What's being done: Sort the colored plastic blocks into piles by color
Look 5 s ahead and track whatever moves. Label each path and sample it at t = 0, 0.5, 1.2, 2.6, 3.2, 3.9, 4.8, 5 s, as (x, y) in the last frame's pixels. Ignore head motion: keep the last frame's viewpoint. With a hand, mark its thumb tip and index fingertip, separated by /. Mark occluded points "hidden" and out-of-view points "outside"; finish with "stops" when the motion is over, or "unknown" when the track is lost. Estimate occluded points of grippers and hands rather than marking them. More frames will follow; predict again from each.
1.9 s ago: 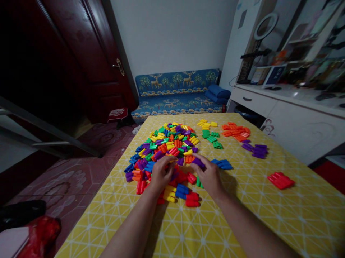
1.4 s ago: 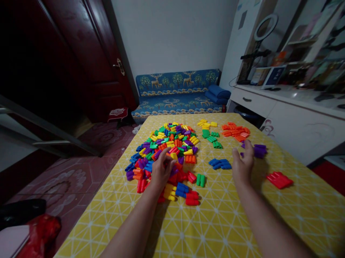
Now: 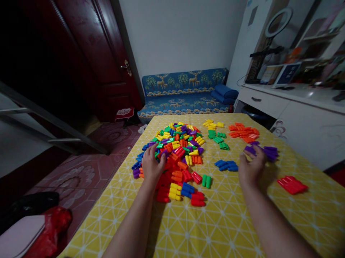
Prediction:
red block: hidden hidden hidden (198, 167) (271, 168) hidden hidden hidden
red block: hidden hidden hidden (165, 150) (170, 150) (172, 153) (259, 156) (259, 169)
left hand: (164, 154)/(160, 145) (173, 172)/(175, 158) (167, 167)/(177, 165) (167, 151)/(165, 153) (173, 153)/(172, 155) (177, 155)/(175, 159) (182, 157)/(183, 161) (169, 149)/(180, 153)
right hand: (239, 153)/(252, 145) (216, 157)/(211, 152) (198, 168)/(190, 164) (195, 167)/(194, 166) (273, 170)/(267, 164) unknown

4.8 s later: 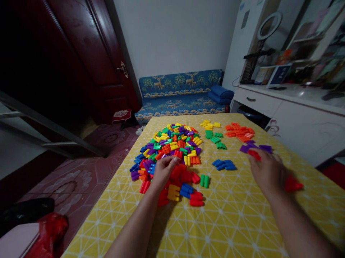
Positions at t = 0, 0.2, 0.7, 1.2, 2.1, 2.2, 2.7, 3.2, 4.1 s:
red block: (254, 154) (254, 167) (260, 170) stops
red block: (195, 178) (195, 178) (195, 178) (195, 178) (195, 178) (195, 178) (195, 178) (192, 176) (195, 171)
orange block: hidden (173, 163) (177, 165) (237, 159) hidden hidden hidden hidden hidden
left hand: (179, 158)/(180, 161) (167, 150)/(178, 154) (161, 151)/(180, 149) (178, 162)/(185, 155) (182, 165)/(185, 164) (183, 165)/(185, 164) (184, 169)/(186, 166) (189, 180)/(188, 170) (181, 165)/(182, 169)
right hand: (247, 157)/(247, 152) (253, 167)/(249, 160) (186, 175)/(176, 164) (236, 155)/(238, 153) unknown

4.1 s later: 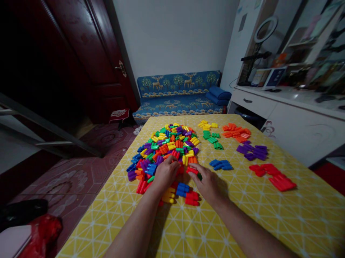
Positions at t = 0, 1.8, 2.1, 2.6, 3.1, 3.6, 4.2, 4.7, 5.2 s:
green block: (201, 179) (201, 179) (201, 179) (201, 179) (201, 179) (204, 175) (204, 173) hidden hidden
red block: (192, 171) (245, 171) (245, 171) (246, 170) (258, 170) stops
blue block: (183, 190) (183, 190) (183, 190) (183, 190) (183, 190) (183, 188) (173, 164) (176, 163) (185, 172)
left hand: (179, 165)/(180, 169) (176, 165)/(182, 164) (177, 166)/(182, 164) (177, 165)/(182, 164) (173, 163)/(178, 162) (186, 199)/(189, 180) (177, 162)/(178, 165) (178, 162)/(178, 161) (183, 165)/(180, 171)
right hand: (192, 171)/(189, 165) (248, 158)/(244, 156) (245, 154)/(239, 148) (242, 171)/(241, 169) (205, 188)/(200, 180) (203, 180)/(200, 167) (206, 171)/(204, 166) (213, 133)/(216, 130) (183, 178)/(180, 165)

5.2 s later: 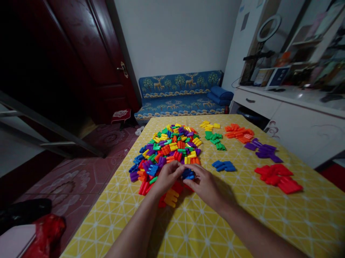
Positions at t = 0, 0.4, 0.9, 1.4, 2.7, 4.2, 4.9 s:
blue block: (188, 173) (227, 155) (219, 161) hidden hidden hidden hidden
red block: (192, 184) (192, 184) (192, 184) (192, 184) (192, 184) (259, 159) (262, 170)
blue block: (153, 171) (160, 166) (162, 166) (157, 170) (238, 159) (234, 159) (234, 159)
left hand: (186, 167)/(183, 172) (158, 173)/(166, 164) (160, 170)/(170, 164) (155, 174)/(160, 165) (175, 170)/(177, 155) (181, 166)/(180, 158) (188, 175)/(186, 172)
right hand: (186, 179)/(183, 167) (227, 157)/(226, 149) (215, 162)/(212, 158) (211, 162)/(205, 162) (214, 159)/(213, 153) (253, 160)/(254, 154) (188, 178)/(182, 167)

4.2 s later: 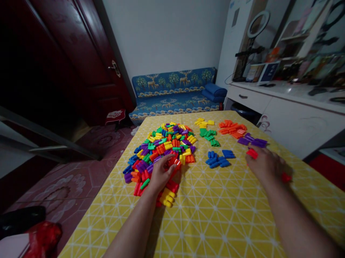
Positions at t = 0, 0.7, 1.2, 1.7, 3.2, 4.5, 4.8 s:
red block: (252, 153) (254, 164) stops
orange block: hidden (182, 171) (201, 154) hidden hidden hidden hidden
left hand: (176, 164)/(175, 156) (182, 173)/(181, 170) (179, 167)/(181, 167) (178, 166)/(180, 166) (171, 162)/(175, 155) (174, 163)/(176, 156) (169, 164)/(175, 160)
right hand: (246, 154)/(247, 148) (184, 176)/(177, 165) (203, 155)/(204, 150) (217, 134)/(219, 130) (180, 163)/(178, 155) unknown

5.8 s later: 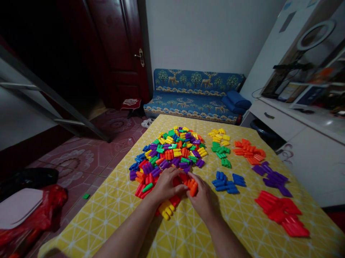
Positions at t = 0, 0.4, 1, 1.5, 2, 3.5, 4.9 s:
orange block: (189, 183) (190, 178) (193, 176) (227, 165) (227, 165) hidden hidden
orange block: (194, 189) (202, 181) (202, 182) (249, 157) hidden hidden hidden
left hand: (188, 187)/(186, 175) (182, 175)/(184, 173) stops
right hand: (191, 188)/(188, 173) (193, 180)/(196, 168) (203, 176)/(199, 168) (259, 154)/(254, 152) (227, 168)/(228, 160) (235, 159)/(232, 151) unknown

